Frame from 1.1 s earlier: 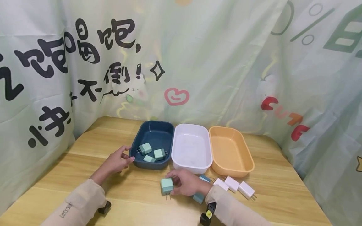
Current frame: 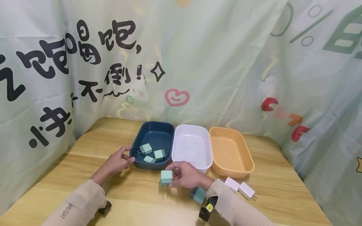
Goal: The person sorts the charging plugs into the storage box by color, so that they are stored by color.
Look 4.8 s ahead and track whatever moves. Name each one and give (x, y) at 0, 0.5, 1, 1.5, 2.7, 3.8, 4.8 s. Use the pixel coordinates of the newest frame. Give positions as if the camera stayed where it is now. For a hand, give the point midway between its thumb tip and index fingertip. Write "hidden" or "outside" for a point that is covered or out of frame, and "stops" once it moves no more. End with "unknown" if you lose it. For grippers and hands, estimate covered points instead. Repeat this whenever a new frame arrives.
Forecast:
mint green charging plug: (166, 177) (164, 174) (163, 166) (164, 158) (161, 145) (159, 139) (158, 138)
right hand: (170, 180) (168, 178) (166, 169) (167, 161) (164, 146) (163, 139) (163, 137)

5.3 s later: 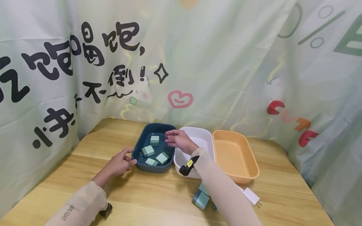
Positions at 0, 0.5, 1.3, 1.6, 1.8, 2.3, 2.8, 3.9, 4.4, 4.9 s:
two-tone blue charging plug: (220, 205) (220, 205) (220, 205) (220, 205) (220, 205) (220, 205) (220, 205) (213, 209) (212, 212) (211, 212)
right hand: (169, 136) (178, 140) (201, 164) (216, 175) (226, 182) (240, 196) (235, 199) (223, 209) (219, 213) (219, 215)

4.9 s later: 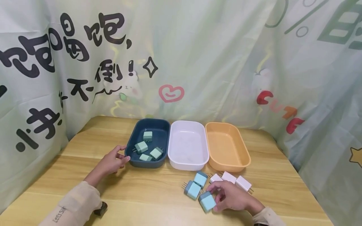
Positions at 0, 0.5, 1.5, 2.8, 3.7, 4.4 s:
two-tone blue charging plug: (207, 202) (207, 203) (206, 187) (201, 165) (196, 155) (192, 149)
right hand: (214, 203) (214, 205) (213, 189) (207, 166) (201, 157) (198, 151)

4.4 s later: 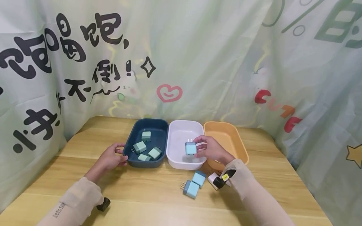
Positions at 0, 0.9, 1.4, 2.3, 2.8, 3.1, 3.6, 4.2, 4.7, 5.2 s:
two-tone blue charging plug: (191, 148) (185, 138) (182, 135) (180, 137) (174, 140) stops
right hand: (196, 150) (190, 140) (187, 137) (186, 138) (185, 138) (188, 138) (194, 145) (202, 159) (205, 171) (203, 176)

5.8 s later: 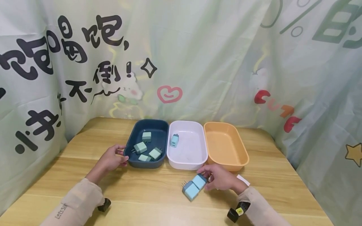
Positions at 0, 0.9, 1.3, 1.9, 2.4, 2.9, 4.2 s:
two-tone blue charging plug: (199, 181) (199, 179) (198, 177) (196, 174) (196, 168) (194, 157) (190, 144)
right hand: (204, 182) (204, 181) (202, 180) (201, 177) (201, 171) (199, 160) (194, 146)

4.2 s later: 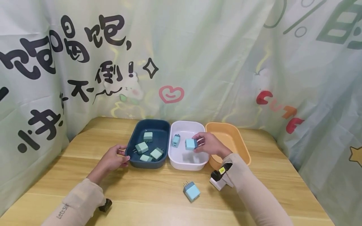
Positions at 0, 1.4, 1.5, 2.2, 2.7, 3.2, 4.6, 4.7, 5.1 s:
two-tone blue charging plug: (191, 144) (187, 134) (187, 134) (188, 143) stops
right hand: (196, 146) (192, 136) (192, 135) (193, 134) (197, 140) (200, 151) (197, 193) stops

